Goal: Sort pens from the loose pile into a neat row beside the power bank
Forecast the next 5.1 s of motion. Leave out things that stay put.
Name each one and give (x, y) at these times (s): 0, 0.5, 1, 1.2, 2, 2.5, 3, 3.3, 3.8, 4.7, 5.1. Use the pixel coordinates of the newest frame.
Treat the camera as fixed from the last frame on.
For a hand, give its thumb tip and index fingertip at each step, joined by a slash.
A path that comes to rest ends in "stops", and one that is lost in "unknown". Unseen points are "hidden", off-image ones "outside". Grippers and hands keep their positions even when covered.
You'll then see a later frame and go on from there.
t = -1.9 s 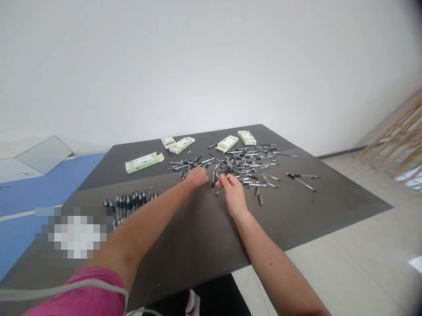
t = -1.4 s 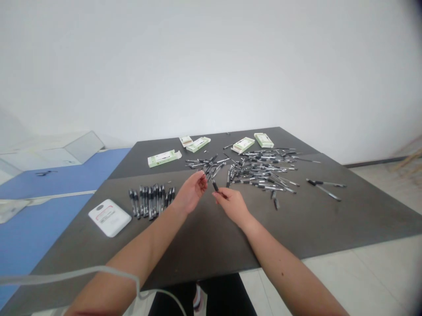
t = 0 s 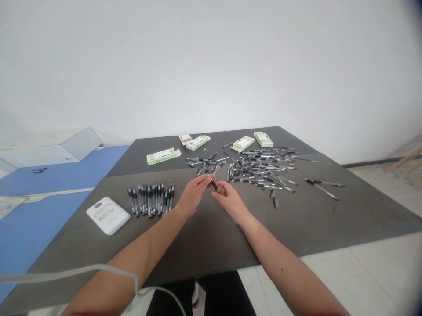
black gel pen: (216, 188) (217, 191) (231, 178) (238, 177) (240, 177) (236, 178) (219, 187) (220, 188) (211, 190) (152, 221) (152, 221)
left hand: (212, 179)/(215, 178) (212, 179)/(216, 181) (209, 168)/(211, 167) (206, 163)/(207, 163) (209, 176)/(208, 175) (211, 169)/(210, 173) (206, 173)/(207, 174) (212, 180)/(212, 183) (196, 183)/(198, 181) (159, 197)/(164, 194) (160, 198)/(166, 194)
right hand: (215, 191)/(213, 190) (215, 190)/(211, 194) (228, 180)/(224, 183) (237, 176)/(232, 179) (236, 176)/(232, 178) (232, 178)/(227, 181) (215, 190)/(213, 195) (215, 190)/(214, 197) (213, 193)/(210, 196) (217, 179)/(214, 180) (211, 172)/(215, 169)

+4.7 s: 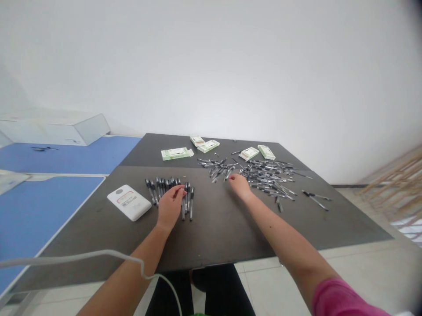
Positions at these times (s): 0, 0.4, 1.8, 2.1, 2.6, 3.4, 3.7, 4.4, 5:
black gel pen: hidden hidden hidden (220, 185) (201, 193) (208, 192) (204, 196) (204, 196) (244, 169)
thin ink refill: hidden hidden hidden hidden hidden (201, 189) (168, 173) (186, 176) hidden
left hand: (183, 189)/(185, 187) (183, 191)/(186, 188) (186, 191)/(188, 189) (203, 188)/(206, 189) (201, 184)/(203, 188) (202, 186)/(202, 188) (172, 173)/(173, 173) (190, 179)/(191, 177) (208, 172)/(208, 173)
right hand: (229, 181)/(226, 181) (221, 174)/(224, 172) unknown

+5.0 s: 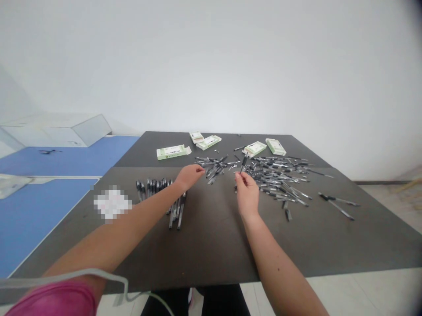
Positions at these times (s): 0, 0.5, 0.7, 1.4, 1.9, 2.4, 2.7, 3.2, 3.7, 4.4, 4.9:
black gel pen: (242, 169) (248, 167) (248, 167) (257, 168) (253, 165) (218, 179) (215, 181) (215, 181) (213, 182) (243, 170) (254, 169)
left hand: (203, 172)/(204, 173) (213, 178)/(213, 180) (213, 172)/(213, 175) (235, 171)/(234, 172) (234, 169)/(233, 170) (203, 165)/(203, 161) (199, 166)/(199, 164) (205, 171)/(203, 170) (206, 169)/(209, 169) (225, 167)/(228, 168) (235, 178)/(234, 181)
right hand: (238, 175)/(235, 174) (244, 173)/(239, 173) (244, 172)/(240, 173) (255, 170)/(249, 170) (249, 171)/(244, 170) (220, 185)/(215, 183) (218, 186)/(214, 186) (219, 185)/(214, 184) (215, 186)/(209, 188) (243, 172)/(238, 174) (255, 169)/(249, 170)

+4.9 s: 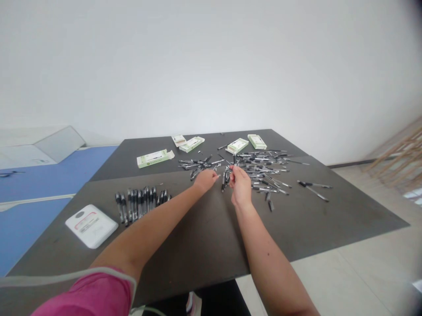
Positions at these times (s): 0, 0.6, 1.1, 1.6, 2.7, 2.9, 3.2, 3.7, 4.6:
black gel pen: (233, 168) (228, 167) (230, 166) (231, 167) (180, 202) (182, 201) (179, 203) (178, 203) (155, 221)
clear pen cap: hidden hidden hidden hidden (163, 189) (165, 190) (170, 195) (171, 192) hidden
left hand: (219, 178)/(219, 181) (208, 199)/(207, 199) (206, 180)/(203, 180) (205, 181)/(204, 179) (155, 192)/(157, 187) (157, 193)/(160, 188) (165, 195)/(168, 190) (153, 193)/(160, 187) (156, 192)/(164, 190)
right hand: (234, 167)/(230, 168) (227, 168)/(223, 170) (228, 168)/(224, 170) (229, 167)/(225, 169) (188, 204)/(184, 205) (190, 203)/(186, 203) (188, 204)/(185, 206) (186, 205)/(182, 208) (205, 180)/(207, 181)

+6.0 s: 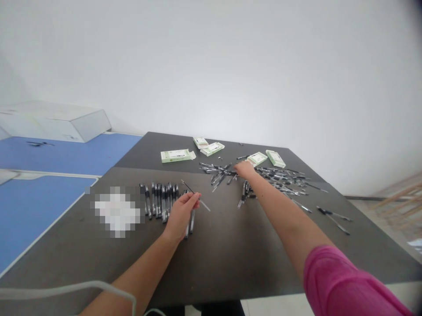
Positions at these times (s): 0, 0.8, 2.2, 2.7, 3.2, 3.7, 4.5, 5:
black gel pen: hidden (221, 207) (235, 200) (266, 188) (263, 187) (238, 200) (228, 206) (226, 212)
thin ink refill: (196, 196) (183, 189) hidden hidden hidden hidden hidden hidden
left hand: (201, 195)/(202, 198) (186, 189)/(189, 190) (213, 198)/(214, 191) (232, 173)/(229, 174) (242, 174)/(239, 175) (218, 193)/(216, 189) (217, 203)/(214, 202) (214, 204)/(215, 201)

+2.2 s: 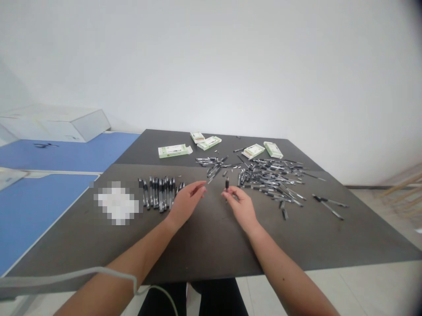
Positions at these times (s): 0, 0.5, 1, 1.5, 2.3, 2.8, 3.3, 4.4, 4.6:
black gel pen: (228, 190) (258, 178) (254, 177) (229, 189) (220, 196) (218, 201) (215, 203) (241, 184) (248, 184)
left hand: (205, 188)/(207, 182) (227, 166)/(225, 167) (237, 166)/(234, 167) (208, 183)/(207, 180) (208, 193)/(207, 192) (206, 194)/(207, 191) (207, 193)/(209, 191) (225, 171)/(226, 169) (228, 171)/(225, 171)
right hand: (225, 194)/(224, 193) (256, 179)/(254, 178) (253, 179)/(250, 178) (231, 192)/(225, 190) (224, 198)/(219, 195) (219, 202)/(213, 204) (215, 205)/(211, 207) (240, 184)/(234, 187) (250, 179)/(244, 181)

